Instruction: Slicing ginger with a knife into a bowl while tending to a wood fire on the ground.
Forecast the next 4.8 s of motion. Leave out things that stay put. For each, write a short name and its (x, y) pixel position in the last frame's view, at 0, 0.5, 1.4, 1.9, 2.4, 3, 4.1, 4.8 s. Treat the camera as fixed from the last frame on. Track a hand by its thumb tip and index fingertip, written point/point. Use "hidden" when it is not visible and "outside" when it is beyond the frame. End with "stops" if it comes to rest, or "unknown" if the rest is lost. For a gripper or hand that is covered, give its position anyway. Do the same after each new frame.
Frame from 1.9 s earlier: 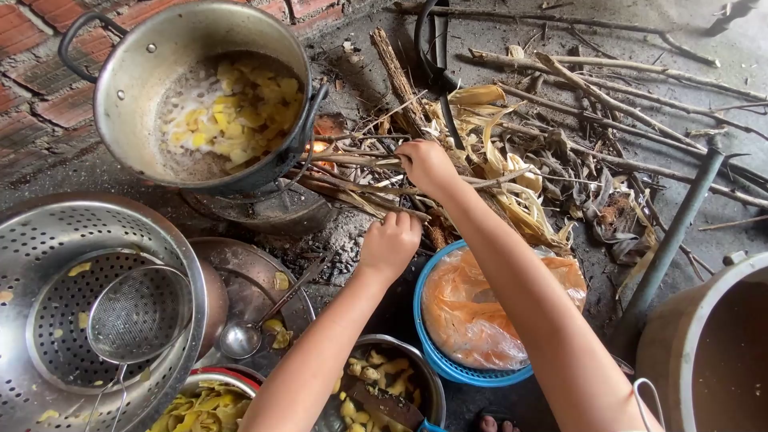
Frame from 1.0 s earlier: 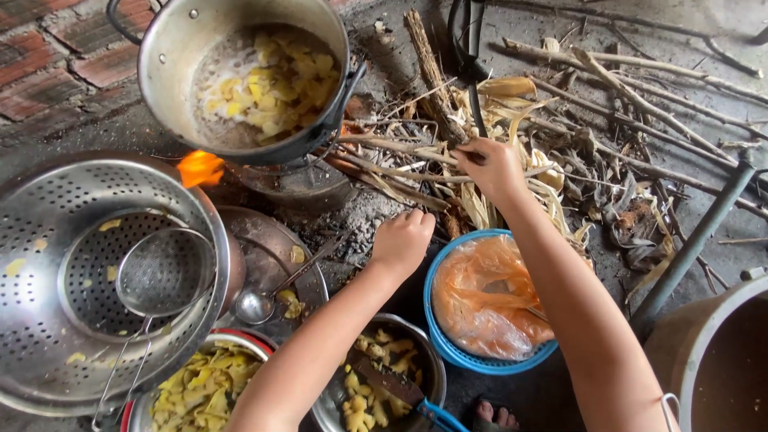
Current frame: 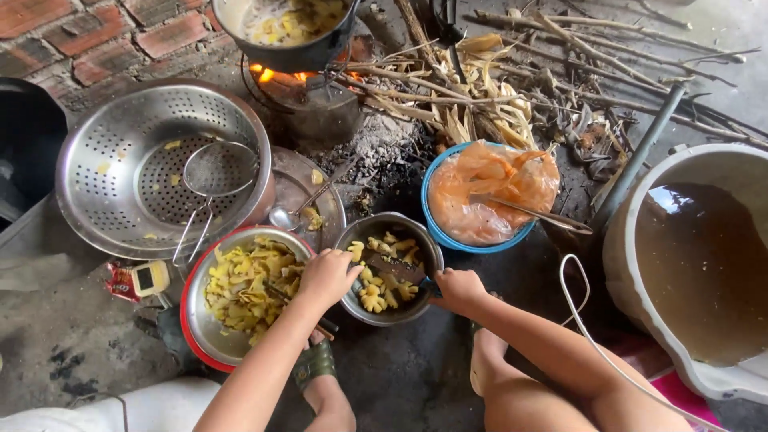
large knife with blue handle: (410, 275) (414, 270) (431, 236) (418, 225) (402, 240) (432, 220) (406, 235) (407, 237)
knobby piece of peeled ginger: (373, 295) (373, 295) (390, 286) (379, 244) (385, 245) (380, 240) (375, 230) (375, 230)
left hand: (361, 270)/(353, 260) (385, 309)/(375, 299) (398, 293)/(381, 273) (374, 249)/(372, 246) (391, 265)/(381, 253) (381, 260)/(376, 249) (376, 249)/(371, 239) (378, 249)/(374, 240)
right hand: (428, 304)/(442, 280) (445, 298)/(445, 279) (445, 264)/(451, 248) (427, 269)/(428, 266) (418, 278)/(422, 273) (437, 258)/(444, 271) (414, 263)/(415, 283) (413, 258)/(408, 281)

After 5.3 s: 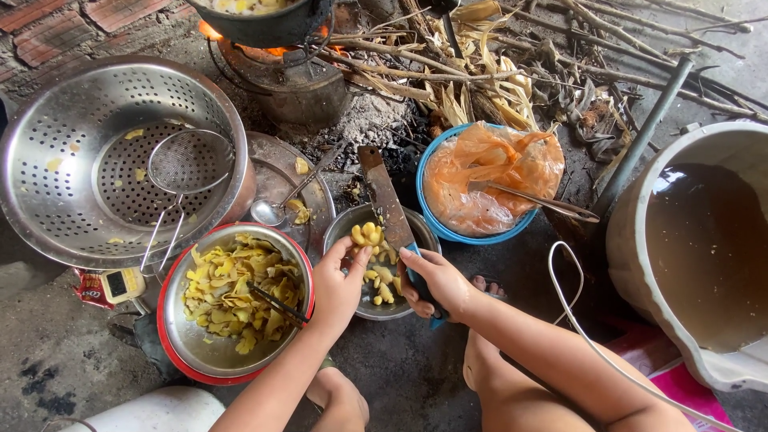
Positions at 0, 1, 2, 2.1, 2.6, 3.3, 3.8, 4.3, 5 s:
large knife with blue handle: (400, 232) (393, 238) (396, 237) (401, 233) (396, 240) (396, 240) (391, 246) (389, 252) (388, 258)
knobby piece of peeled ginger: (366, 236) (354, 228) (364, 232) (359, 231) (360, 234) (364, 241) (352, 231) (346, 227) (338, 225)
left hand: (371, 246)/(366, 236) (360, 240)/(352, 229) (368, 244)/(362, 235) (360, 241)/(353, 233) (359, 242)/(353, 231) (362, 251)/(353, 241) (349, 241)/(343, 231) (342, 235)/(335, 226) (336, 233)/(328, 224)
right hand: (402, 248)/(395, 270) (400, 256)/(394, 278) (400, 250)/(393, 271) (404, 246)/(396, 265) (401, 256)/(397, 279) (400, 252)/(394, 273) (398, 259)/(392, 279) (396, 265)/(393, 286) (394, 272)/(392, 293)

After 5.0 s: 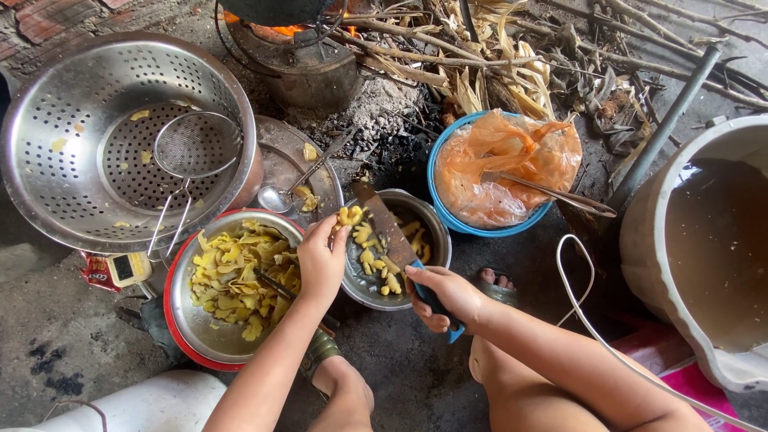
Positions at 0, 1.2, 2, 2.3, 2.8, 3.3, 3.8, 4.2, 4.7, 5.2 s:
large knife with blue handle: (401, 253) (393, 259) (386, 258) (383, 263) (410, 232) (407, 225) (411, 241) (414, 239) (435, 230) (426, 242)
knobby piece of peeled ginger: (349, 217) (378, 243) (378, 237) (378, 238) (371, 243) (374, 237) (370, 237) (362, 242) (374, 241) (373, 244)
left hand: (347, 226)/(339, 217) (373, 249)/(378, 237) (365, 250)/(370, 238) (369, 247)/(377, 237) (361, 243)/(367, 236) (372, 248)/(361, 208) (371, 247)/(357, 227) (361, 253)/(348, 236) (368, 254)/(357, 221) (374, 258)/(362, 225)
right hand: (407, 268)/(404, 289) (429, 262)/(426, 247) (428, 269)/(432, 245) (427, 271)/(432, 249) (443, 250)/(443, 238) (441, 252)/(426, 271) (435, 260)/(421, 299) (425, 259)/(430, 285) (460, 250)/(438, 290) (448, 281)/(434, 275)

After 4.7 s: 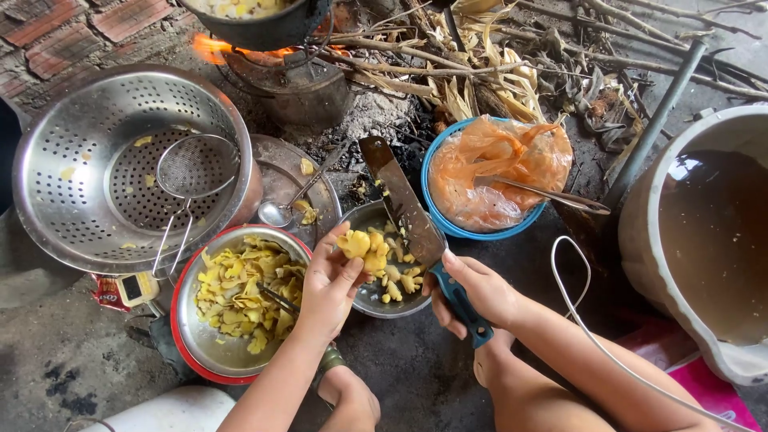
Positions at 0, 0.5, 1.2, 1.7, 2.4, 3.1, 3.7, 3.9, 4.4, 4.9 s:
large knife with blue handle: (420, 233) (412, 245) (396, 241) (409, 217) (407, 214) (409, 213) (400, 229) (388, 237) (394, 245) (367, 260)
left hand: (358, 260)/(346, 229) (363, 263)/(351, 232) (366, 265)/(353, 236) (360, 260)/(348, 232) (356, 262)/(350, 235) (360, 264)/(358, 242) (359, 262)/(349, 228) (363, 263)/(351, 230) (360, 259)/(344, 230) (358, 266)/(339, 233)
right hand: (444, 251)/(426, 291) (434, 281)/(422, 277) (432, 277)/(427, 257) (433, 262)/(433, 248) (433, 263)/(434, 273) (429, 249)/(438, 261) (428, 271)/(421, 259) (421, 272)/(417, 261) (415, 267)/(418, 256) (425, 272)/(408, 251)

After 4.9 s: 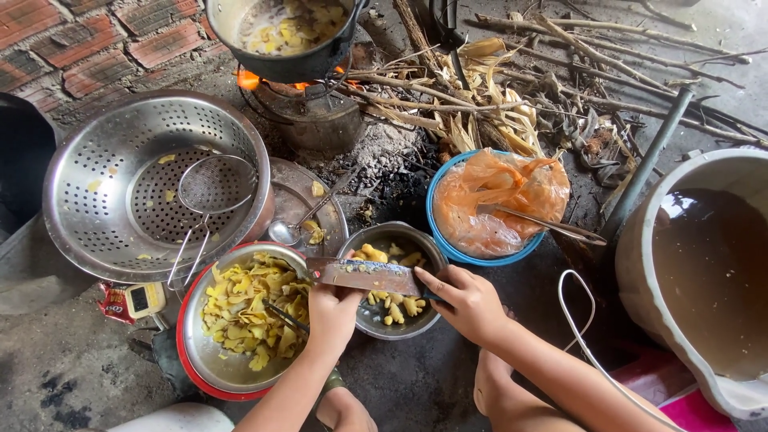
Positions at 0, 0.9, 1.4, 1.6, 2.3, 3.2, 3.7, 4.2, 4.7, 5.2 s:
large knife with blue handle: (379, 278) (383, 278) (385, 275) (419, 245) (425, 236) (414, 253) (422, 248) (435, 231) (500, 288) (476, 281)
knobby piece of peeled ginger: (367, 256) (366, 256) (363, 252) (349, 256) (368, 261) (366, 262) (372, 268) (348, 267) (325, 287) (338, 237)
left hand: (370, 284)/(354, 251) (365, 285)/(355, 256) (360, 282)/(360, 271) (351, 275)/(341, 246) (371, 274)/(360, 247) (366, 270)/(367, 266) (369, 276)/(367, 265) (346, 273)/(344, 257) (334, 299)/(309, 267) (328, 239)/(303, 203)
right hand: (434, 293)/(418, 271) (438, 296)/(423, 270) (441, 295)/(425, 268) (454, 281)/(450, 248) (440, 276)/(440, 261) (432, 294)/(429, 280) (442, 283)/(443, 284) (454, 280)/(452, 291) (495, 336)/(481, 334) (448, 328)/(445, 336)

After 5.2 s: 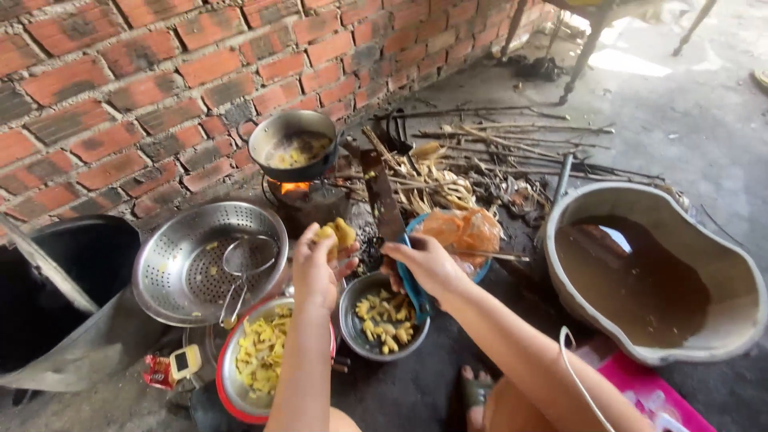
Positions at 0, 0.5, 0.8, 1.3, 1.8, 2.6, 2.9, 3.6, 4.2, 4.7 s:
large knife with blue handle: (391, 226) (371, 201) (364, 211) (360, 216) (363, 213) (384, 199) (357, 206) (361, 205) (351, 210) (355, 218)
knobby piece of peeled ginger: (336, 238) (331, 215) (337, 218) (329, 221) (329, 221) (329, 221) (334, 221) (334, 228) stops
left hand: (331, 235)/(317, 225) (328, 217)/(323, 211) (335, 221)/(332, 216) (327, 227)/(320, 219) (325, 224)/(322, 217) (329, 225)/(320, 221) (330, 223)/(325, 222) (333, 219)/(338, 229) (343, 233)/(345, 237) (339, 242)/(338, 241)
right hand: (383, 246)/(385, 255) (370, 217)/(371, 223) (366, 229)/(371, 240) (366, 231)/(367, 242) (365, 230)/(376, 248) (388, 223)/(396, 238) (370, 228)/(380, 241) (375, 224)/(384, 238) (371, 234)/(381, 245) (370, 239)/(382, 247)

